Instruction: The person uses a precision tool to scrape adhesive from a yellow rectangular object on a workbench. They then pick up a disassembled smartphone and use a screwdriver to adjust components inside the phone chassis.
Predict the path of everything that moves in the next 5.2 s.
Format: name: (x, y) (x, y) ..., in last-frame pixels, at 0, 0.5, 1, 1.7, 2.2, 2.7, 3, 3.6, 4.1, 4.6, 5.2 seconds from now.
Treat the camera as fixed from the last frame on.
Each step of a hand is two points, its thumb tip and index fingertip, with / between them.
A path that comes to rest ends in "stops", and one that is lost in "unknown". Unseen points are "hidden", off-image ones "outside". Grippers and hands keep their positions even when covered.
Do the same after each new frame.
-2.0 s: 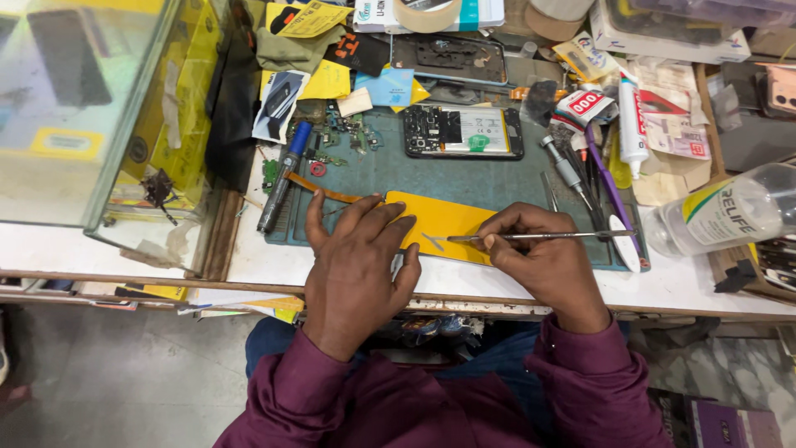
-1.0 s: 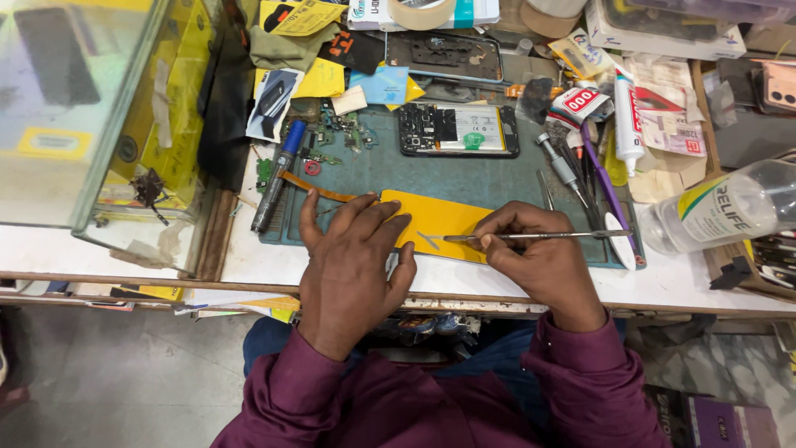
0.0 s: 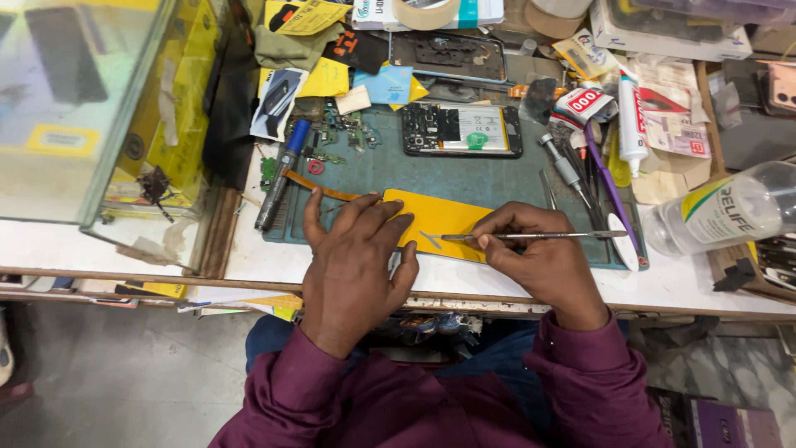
thin metal scalpel tool: (535, 235) (533, 235) (532, 235) (538, 235) (531, 237) (523, 240) (522, 248) (517, 271) (528, 272) (540, 265) (535, 274)
right hand: (483, 241)/(484, 239) (485, 242)/(484, 239) (482, 241)/(482, 240) (486, 239)/(486, 235) (479, 242)/(477, 237) (474, 246)/(472, 239) (475, 251)/(474, 241) (469, 258)/(473, 249) (473, 260)/(474, 249) (487, 257)/(488, 250) (482, 263)/(485, 255)

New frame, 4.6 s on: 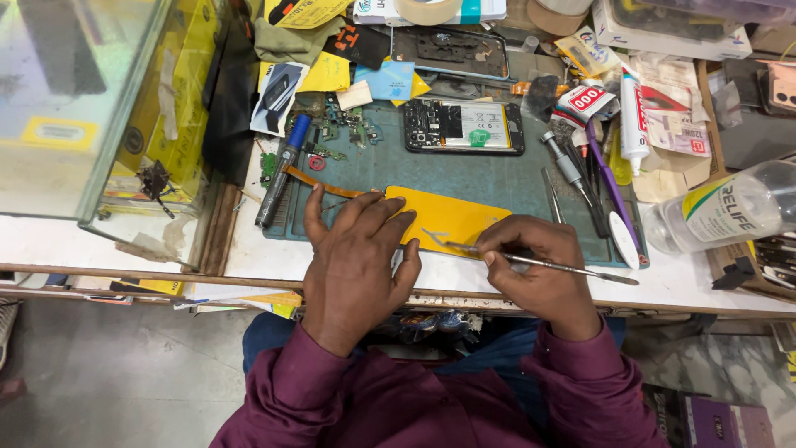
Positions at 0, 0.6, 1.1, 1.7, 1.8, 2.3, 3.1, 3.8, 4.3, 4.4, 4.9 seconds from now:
thin metal scalpel tool: (541, 263) (536, 272) (534, 273) (535, 274) (531, 272) (538, 246) (535, 243) (527, 238) (526, 241) (529, 239) (524, 243)
right hand: (488, 255)/(489, 248) (482, 261)/(486, 253) (481, 260)/(484, 252) (480, 261)/(485, 253) (479, 261)/(483, 253) (483, 240)/(485, 236) (479, 243)/(480, 238) (477, 241)/(478, 239) stops

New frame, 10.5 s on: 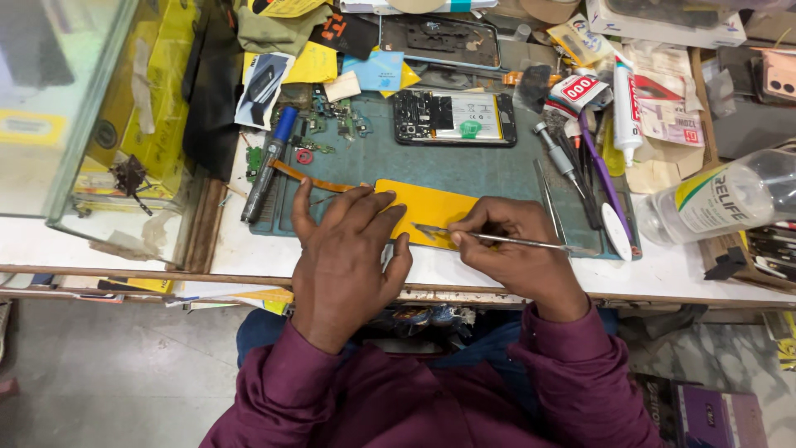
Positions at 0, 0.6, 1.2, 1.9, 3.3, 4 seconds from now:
right hand: (455, 239)/(463, 236) (454, 238)/(460, 234) (454, 239)/(462, 236) (457, 238)/(466, 237) (461, 242)/(476, 240) (467, 243)/(481, 241)

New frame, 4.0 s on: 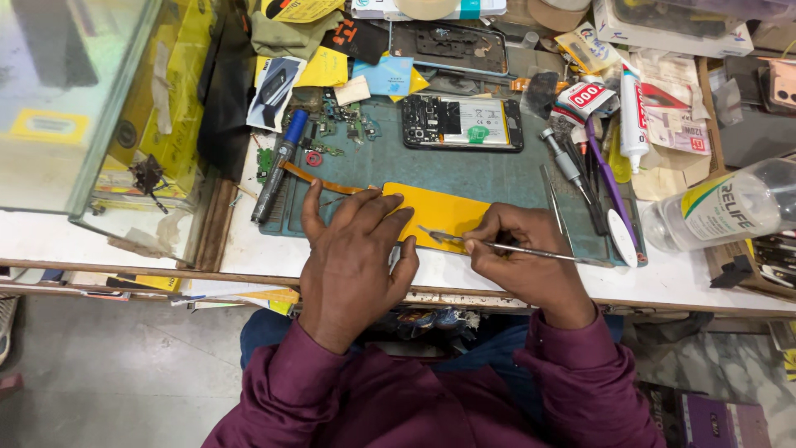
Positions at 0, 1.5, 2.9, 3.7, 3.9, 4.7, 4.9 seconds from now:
thin metal scalpel tool: (521, 250) (518, 253) (522, 244) (519, 247) (505, 247) (505, 248) (528, 247)
right hand: (472, 247)/(486, 245) (465, 247)/(474, 247) (466, 241)/(475, 244) (461, 241)/(471, 245) (459, 244)/(464, 244) (457, 244)/(465, 246) (471, 243)/(483, 244)

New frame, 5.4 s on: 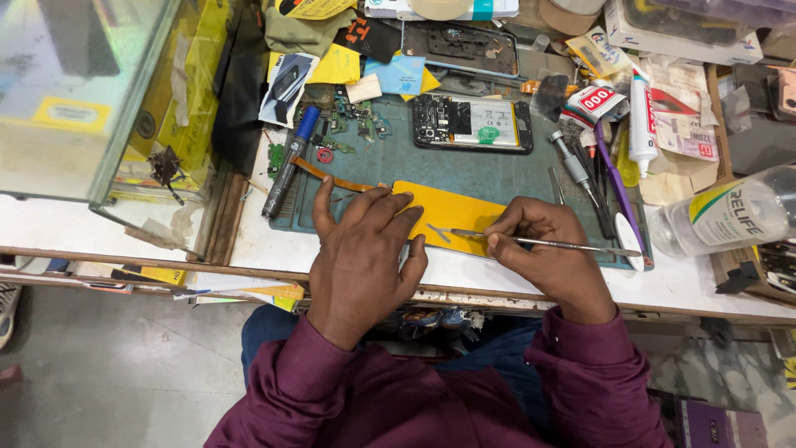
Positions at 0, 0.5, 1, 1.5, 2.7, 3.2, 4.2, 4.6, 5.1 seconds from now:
thin metal scalpel tool: (546, 243) (545, 244) (543, 246) (538, 250) (539, 271) (541, 247) (551, 240) (549, 240) (543, 241)
left hand: (418, 240)/(414, 212) (415, 240)/(411, 214) (412, 240)/(409, 215) (411, 241)/(409, 215) (429, 253)/(426, 246) (404, 241)/(413, 226) (456, 290)/(425, 215) (433, 261)/(420, 223) (419, 252)/(418, 219)
right hand: (487, 238)/(495, 241) (487, 241)/(497, 241) (486, 239)/(489, 242) (481, 246)/(485, 244) (482, 266)/(480, 256) (499, 232)/(499, 219) (506, 221)/(506, 216) (507, 220)/(507, 215) (496, 228)/(497, 219)

